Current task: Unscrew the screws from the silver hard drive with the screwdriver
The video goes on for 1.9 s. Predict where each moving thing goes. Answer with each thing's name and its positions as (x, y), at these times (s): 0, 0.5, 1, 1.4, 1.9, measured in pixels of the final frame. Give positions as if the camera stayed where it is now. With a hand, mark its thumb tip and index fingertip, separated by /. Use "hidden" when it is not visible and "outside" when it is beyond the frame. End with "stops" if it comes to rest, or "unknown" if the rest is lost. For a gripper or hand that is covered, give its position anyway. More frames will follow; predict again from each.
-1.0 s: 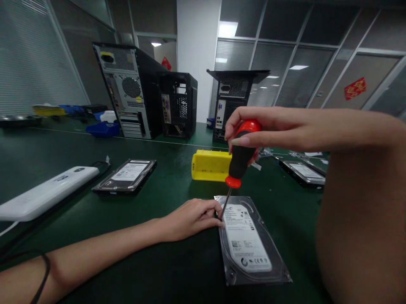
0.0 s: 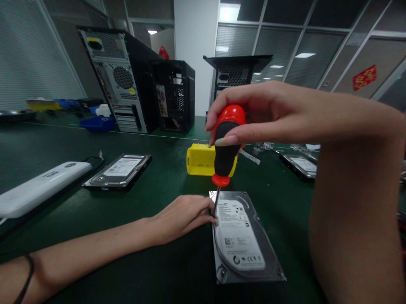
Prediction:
right hand: (228, 142)/(207, 132) (234, 140)/(218, 136) (240, 142)/(218, 135) (244, 144)/(221, 137) (237, 143)/(215, 130)

